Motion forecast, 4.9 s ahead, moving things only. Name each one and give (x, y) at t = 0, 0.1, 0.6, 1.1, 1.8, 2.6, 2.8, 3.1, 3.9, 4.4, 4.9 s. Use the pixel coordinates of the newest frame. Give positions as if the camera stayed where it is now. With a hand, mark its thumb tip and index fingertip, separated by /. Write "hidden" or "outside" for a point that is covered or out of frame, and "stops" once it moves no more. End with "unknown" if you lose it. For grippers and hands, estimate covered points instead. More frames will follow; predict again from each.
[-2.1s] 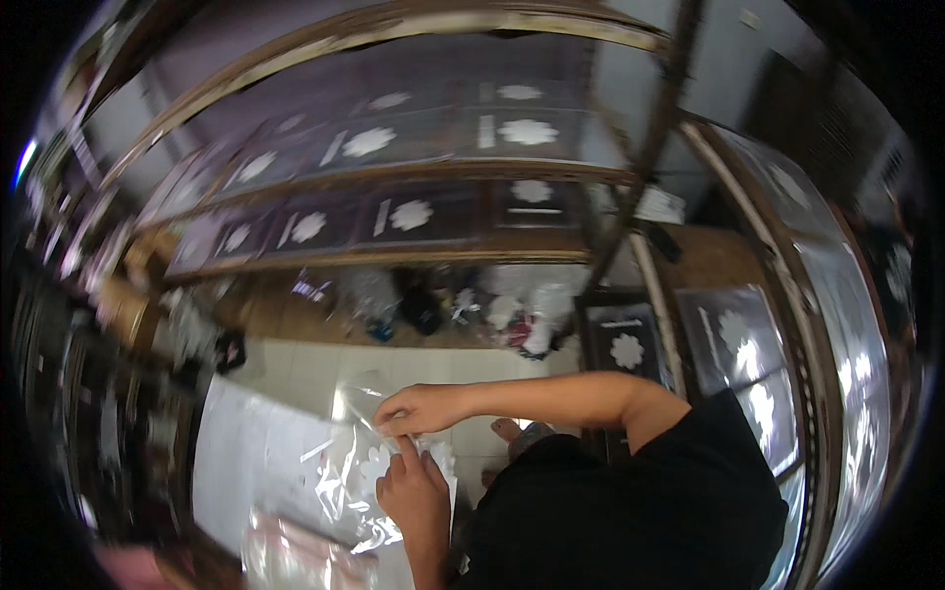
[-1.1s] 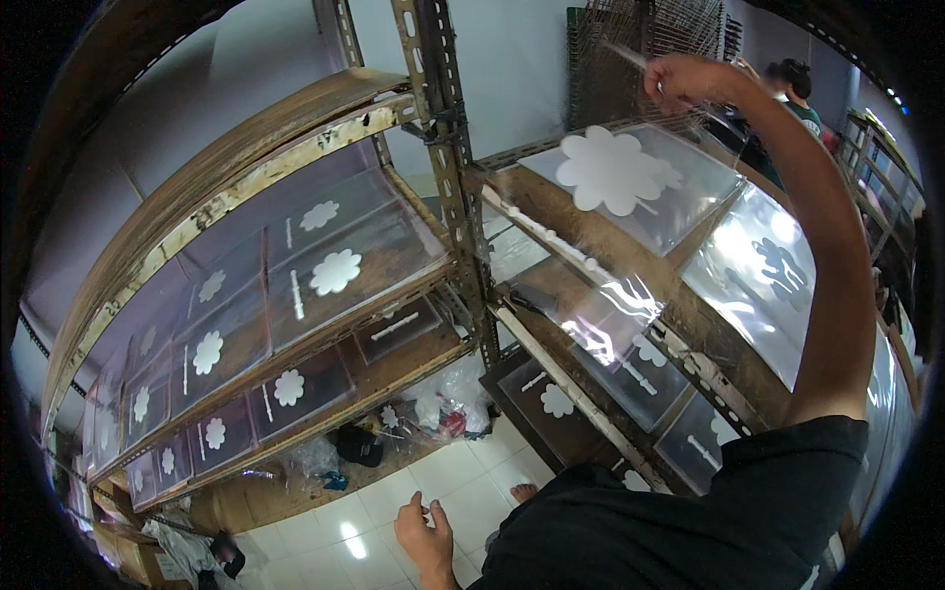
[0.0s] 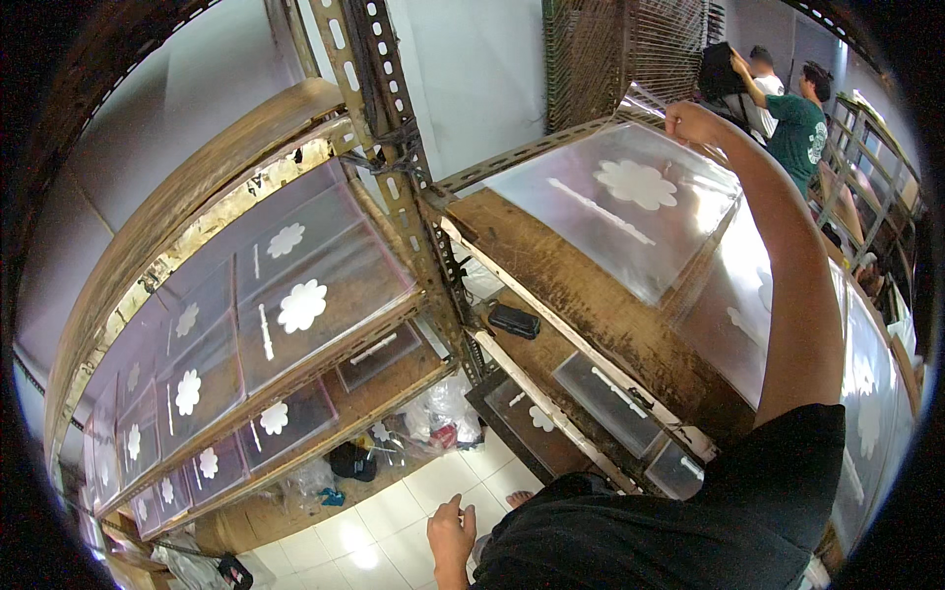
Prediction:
left hand: (471, 509)/(461, 499) (472, 512)/(461, 501) (472, 510)/(462, 500) (475, 513)/(464, 503) (481, 570)/(464, 560) outside outside outside stops
right hand: (675, 134)/(670, 134) (674, 136)/(671, 136) (675, 132)/(671, 133) (674, 115)/(675, 117) (350, 261)/(324, 271) (458, 526)/(453, 522) (542, 529)/(539, 524) (593, 554)/(587, 548) (572, 550)/(567, 542) (530, 558)/(528, 556) (564, 545)/(558, 538)

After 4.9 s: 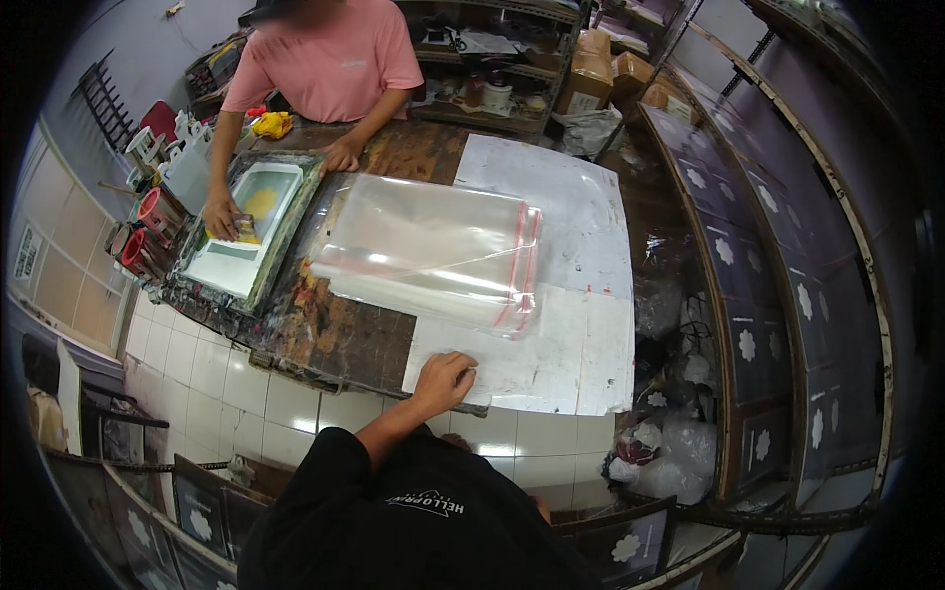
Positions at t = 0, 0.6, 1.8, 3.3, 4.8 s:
clear plastic bag with white flower print: hidden hidden hidden (517, 349) (772, 587)
left hand: (472, 372)/(472, 367) (475, 372)/(475, 368) (408, 347)/(410, 335) (526, 420)/(565, 414) (592, 490)/(626, 472)
right hand: (524, 500)/(527, 496) (533, 487)/(532, 484) (528, 481)/(530, 480) (587, 413)/(593, 394) unknown

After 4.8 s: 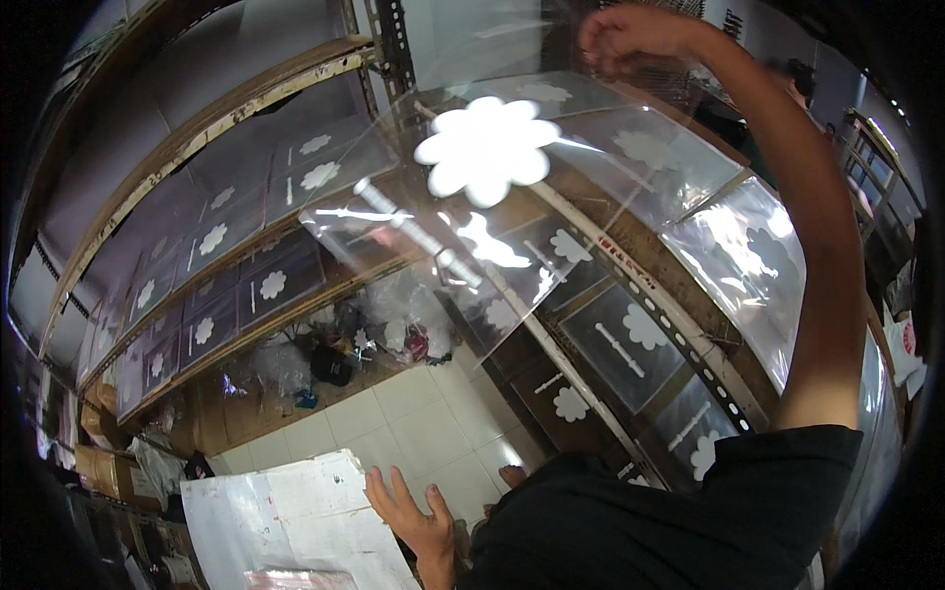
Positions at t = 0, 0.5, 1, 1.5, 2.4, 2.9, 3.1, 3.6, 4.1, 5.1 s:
clear plastic bag with white flower print: (465, 184) (617, 173) (630, 172) (630, 173) (627, 159) (624, 160) (623, 161) (612, 148) stops
left hand: (429, 490)/(394, 472) (454, 454)/(431, 434) (462, 451)/(442, 431) (463, 448)/(444, 428) (466, 460)/(447, 440) (473, 461)/(456, 441) (477, 464)/(461, 444) (485, 486)/(465, 469) (477, 581)/(450, 577) outside
right hand: (599, 58)/(584, 56) (686, 130)/(682, 131) (695, 121)/(690, 122) (689, 125)/(685, 125) (608, 101)/(609, 93) (719, 155)/(711, 150) (721, 172)/(714, 165) (701, 125)/(703, 121) (370, 418)/(332, 417) (514, 497)/(512, 495)

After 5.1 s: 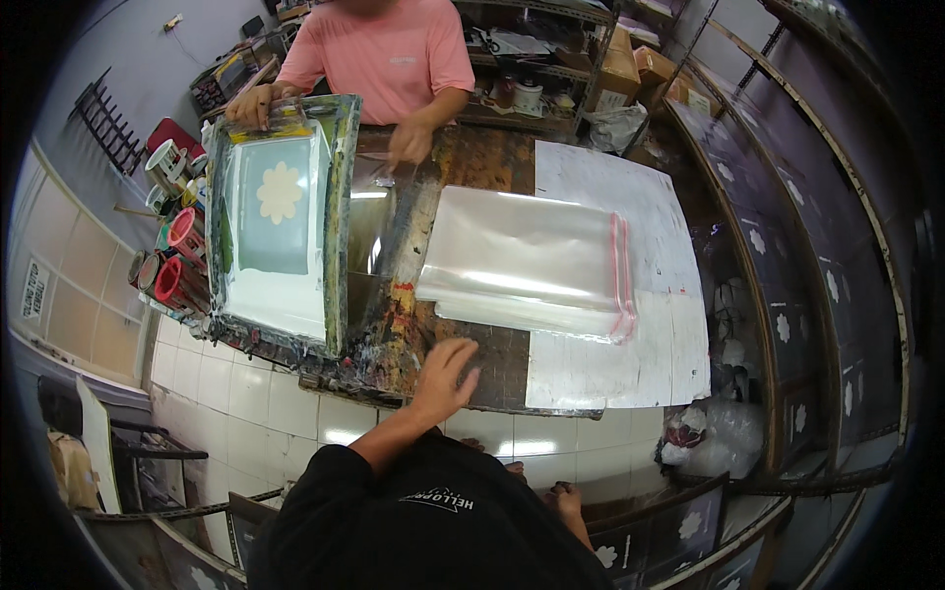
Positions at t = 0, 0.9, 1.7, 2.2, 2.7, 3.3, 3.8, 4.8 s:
clear plastic bag with white flower print: hidden (497, 334) (743, 535) hidden hidden hidden hidden hidden
left hand: (475, 376)/(475, 346) (549, 412)/(575, 394) (606, 521)/(641, 503) (566, 501)/(582, 497) (538, 487)/(549, 481) (536, 485)/(547, 479) (535, 485)/(545, 479) (528, 487)/(539, 482)
right hand: (556, 486)/(555, 483) (617, 419)/(609, 393) unknown

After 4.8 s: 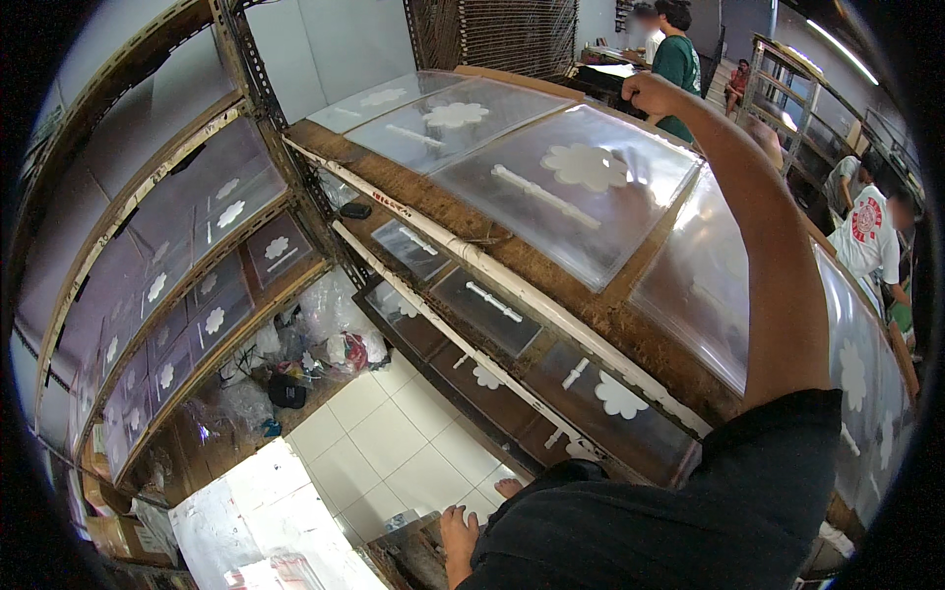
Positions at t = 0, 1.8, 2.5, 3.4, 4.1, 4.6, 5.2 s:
clear plastic bag with white flower print: hidden outside outside (664, 423) (703, 267) (697, 257) (706, 264)
left hand: (473, 515)/(463, 508) outside outside (465, 583)/(441, 575) (513, 558)/(505, 553) stops
right hand: (632, 100)/(626, 98) (498, 397)/(399, 345) outside (797, 187)/(779, 175) (757, 189)/(752, 188) (749, 180)/(744, 177) (752, 168)/(747, 164)

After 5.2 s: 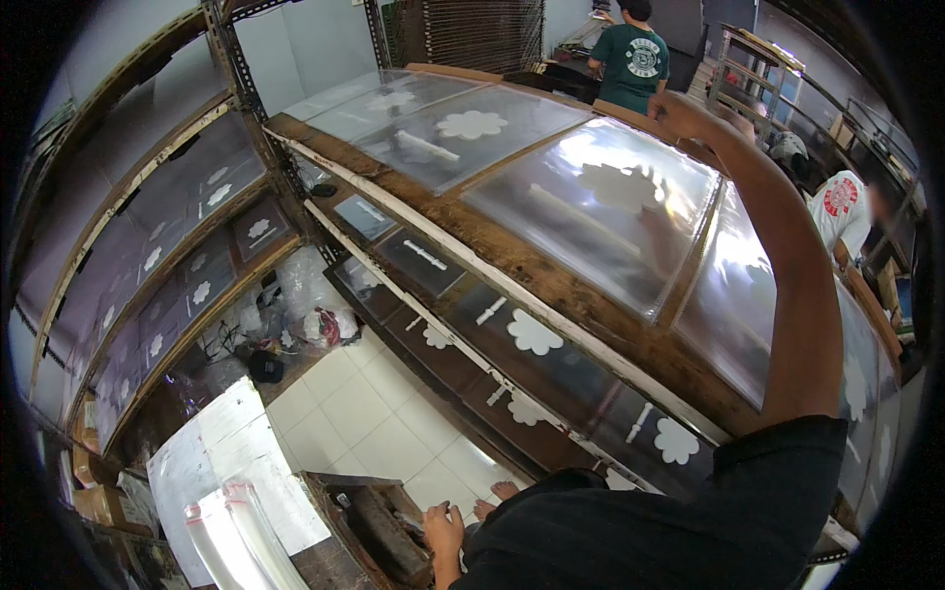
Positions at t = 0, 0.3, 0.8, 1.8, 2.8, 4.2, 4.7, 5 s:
clear plastic bag with white flower print: hidden hidden hidden hidden outside (420, 489) (704, 374) (724, 335)
left hand: (455, 508)/(448, 503) (460, 504)/(453, 499) (440, 519)/(429, 512) (423, 575)/(380, 579) (299, 589)/(279, 585) (408, 583)/(347, 546) (470, 508)/(451, 499) (504, 535)/(491, 530)
right hand: (660, 120)/(656, 117) (616, 91)/(607, 82) (266, 353)/(229, 346) (552, 460)/(556, 463) (534, 474)/(533, 474) (372, 383)/(349, 368) (828, 212)/(815, 199) (815, 250)/(806, 238)

